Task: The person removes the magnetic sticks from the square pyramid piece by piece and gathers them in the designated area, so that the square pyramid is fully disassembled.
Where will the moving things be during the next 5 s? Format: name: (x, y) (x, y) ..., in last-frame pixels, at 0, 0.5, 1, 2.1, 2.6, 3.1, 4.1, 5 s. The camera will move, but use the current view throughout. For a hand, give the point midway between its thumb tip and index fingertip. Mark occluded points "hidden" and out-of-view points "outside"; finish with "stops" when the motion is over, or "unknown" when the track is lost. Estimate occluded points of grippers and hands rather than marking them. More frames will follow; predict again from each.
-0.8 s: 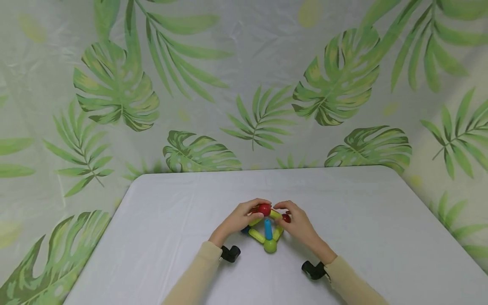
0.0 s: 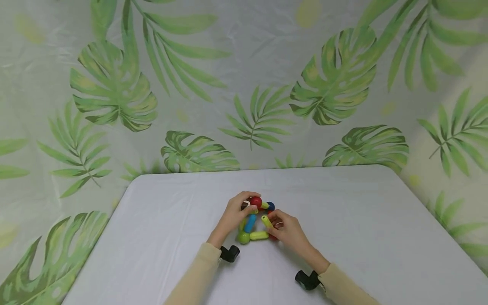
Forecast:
red magnetic ball: (256, 202) (260, 208) (263, 207) (247, 184) stops
dark blue magnetic ball: (270, 207) (278, 211) (281, 217) (276, 211) stops
yellow-green magnetic stick: hidden hidden hidden (256, 213) (256, 213) (257, 214) (238, 198) (214, 192)
yellow-green magnetic stick: (264, 205) (270, 210) (272, 214) (269, 210) stops
left hand: (263, 199) (266, 206) (266, 201) (250, 183) (249, 181) (260, 208) (242, 197) (242, 209)
right hand: (270, 221) (272, 210) (274, 215) (276, 210) stops

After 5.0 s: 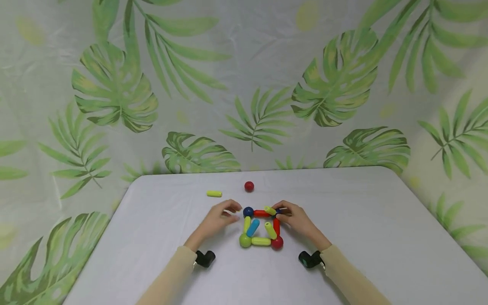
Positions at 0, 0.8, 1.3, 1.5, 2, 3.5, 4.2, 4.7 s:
light blue magnetic stick: (253, 228) (220, 200) (215, 197) stops
yellow-green magnetic stick: (270, 210) (270, 210) (270, 210) (270, 210) (265, 212) (214, 201) stops
yellow-green magnetic stick: (271, 230) (271, 230) (271, 230) (271, 230) (271, 230) (268, 227) (215, 206) (215, 207)
left hand: (242, 211) (224, 201) (219, 194) (245, 199) (265, 210) (270, 225) (215, 205) (251, 213)

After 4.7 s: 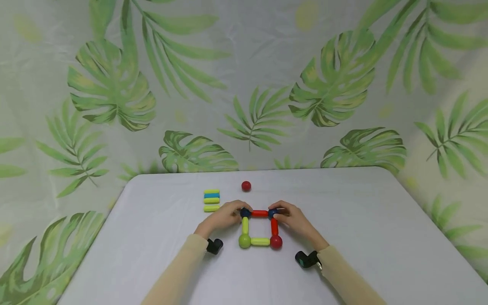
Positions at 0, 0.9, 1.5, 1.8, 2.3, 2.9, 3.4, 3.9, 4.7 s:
dark blue magnetic ball: (245, 213) (235, 183) stops
yellow-green magnetic stick: (245, 226) (245, 226) (245, 226) (245, 226) (245, 226) (245, 226) (245, 226) (213, 214) (209, 215)
red magnetic stick: (259, 213) (259, 213) (259, 213) (261, 214) (249, 207) (211, 211) stops
left hand: (248, 212) (240, 182) (248, 189) (262, 212) (250, 207) (214, 209) (251, 222) (216, 213) (254, 242)

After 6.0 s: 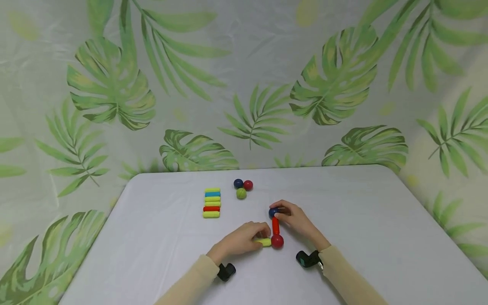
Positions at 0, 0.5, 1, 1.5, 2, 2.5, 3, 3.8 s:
red magnetic ball: (278, 241) (278, 241) (278, 241) (248, 229) (238, 204) (233, 191) (238, 194) (238, 194)
dark blue magnetic ball: (273, 213) (273, 213) (274, 213) (277, 223) (277, 223) (278, 223) (278, 223) hidden
yellow-green magnetic stick: (263, 242) (245, 230) (212, 219) (209, 220) (209, 220) (209, 220) (209, 220) hidden
red magnetic stick: (276, 226) (276, 226) (274, 226) (263, 227) (263, 227) (264, 227) (264, 225) hidden
left hand: (269, 240) (252, 229) (216, 217) (255, 230) (245, 204) (238, 188) (268, 223) unknown
right hand: (276, 210) (275, 210) (275, 211) (277, 220) stops

